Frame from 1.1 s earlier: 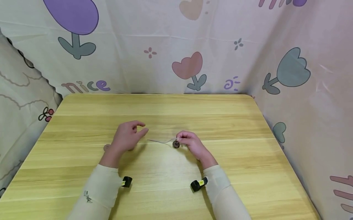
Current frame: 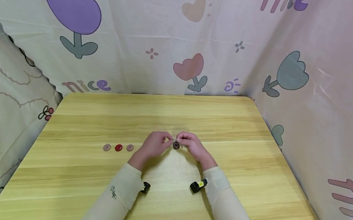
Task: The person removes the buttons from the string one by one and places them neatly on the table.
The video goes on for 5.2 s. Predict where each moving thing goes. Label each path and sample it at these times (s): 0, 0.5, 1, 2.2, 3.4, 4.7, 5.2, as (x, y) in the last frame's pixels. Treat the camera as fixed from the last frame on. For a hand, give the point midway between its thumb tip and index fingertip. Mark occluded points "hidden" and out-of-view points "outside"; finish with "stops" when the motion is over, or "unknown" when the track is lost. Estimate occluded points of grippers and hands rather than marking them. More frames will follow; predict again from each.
dark brown button: (176, 145) (179, 147) (176, 146) (173, 143) (169, 139) (174, 139) (174, 140)
thin string: (174, 140) (167, 136) (158, 136) (157, 131) (157, 129) (164, 135) (165, 136)
left hand: (170, 143) (157, 134) (149, 130) (148, 128) (148, 128) (154, 134) (155, 135)
right hand: (174, 142) (173, 143) (171, 145) (168, 144) (167, 146) (176, 145) (175, 146)

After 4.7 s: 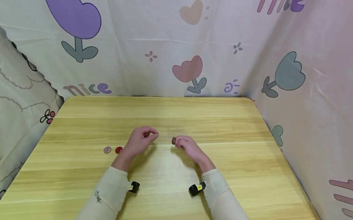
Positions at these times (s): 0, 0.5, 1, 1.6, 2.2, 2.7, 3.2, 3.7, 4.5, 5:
dark brown button: (174, 141) (174, 141) (174, 141) (171, 141) (170, 142) (170, 142) (168, 143) (162, 140) (152, 137) (144, 136)
left hand: (153, 136) (154, 136) (160, 139) (162, 140) (163, 142) (167, 145) (165, 146) (159, 144) (148, 140) (141, 139)

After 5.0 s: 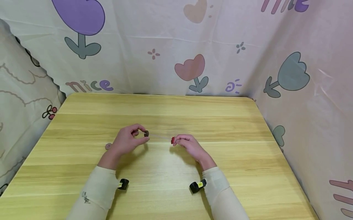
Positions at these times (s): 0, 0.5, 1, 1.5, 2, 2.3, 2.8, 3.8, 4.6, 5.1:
dark brown button: (146, 133) (138, 131) (131, 130) (125, 128) (119, 127) (117, 128) (124, 141) (125, 154) (129, 158) (129, 157)
thin string: (159, 137) (156, 136) (153, 135) (151, 134) (149, 134) (158, 143) stops
left hand: (143, 136) (134, 134) (127, 132) (121, 131) (116, 130) (114, 130) (120, 144) (121, 157) (124, 161) (124, 162)

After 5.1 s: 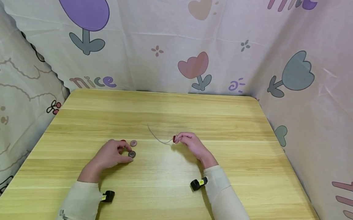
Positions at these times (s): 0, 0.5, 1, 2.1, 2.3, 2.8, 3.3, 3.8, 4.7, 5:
thin string: (159, 141) (160, 141) (160, 141) (161, 141) (162, 142) (169, 141) (171, 140) (169, 137) (167, 137) (172, 139)
left hand: (126, 158) (127, 157) (128, 153) (152, 143) (156, 143) (164, 143) (167, 144) (163, 141) (170, 141) (167, 141)

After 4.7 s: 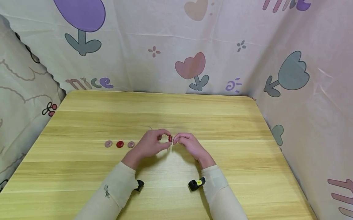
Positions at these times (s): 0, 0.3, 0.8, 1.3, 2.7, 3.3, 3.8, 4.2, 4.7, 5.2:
red button: (170, 139) (167, 138) (161, 137) (154, 134) (136, 132) (129, 131) (124, 129) (119, 130) (116, 139) (115, 148)
thin string: (164, 137) (170, 139) (166, 138) (163, 136) (155, 136) (152, 135) (150, 134) (157, 140) stops
left hand: (168, 142) (165, 141) (158, 140) (152, 138) (133, 135) (126, 133) (120, 132) (115, 132) (113, 143) (111, 151)

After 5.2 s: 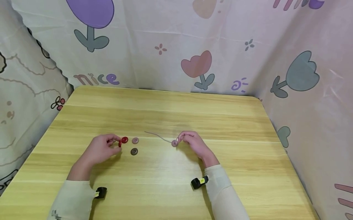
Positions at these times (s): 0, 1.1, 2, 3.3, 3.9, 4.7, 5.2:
red button: (120, 144) (122, 151) hidden (122, 151) (122, 151) (122, 151) hidden
pale pink button: (175, 143) (175, 143) (174, 143) (175, 143) (175, 143) (166, 136) (162, 133)
thin string: (161, 137) (161, 137) (161, 137) (167, 140) (171, 142) (172, 138) (170, 136)
left hand: (116, 146) (118, 153) (125, 147) (162, 142) (166, 143) (158, 135) (157, 134)

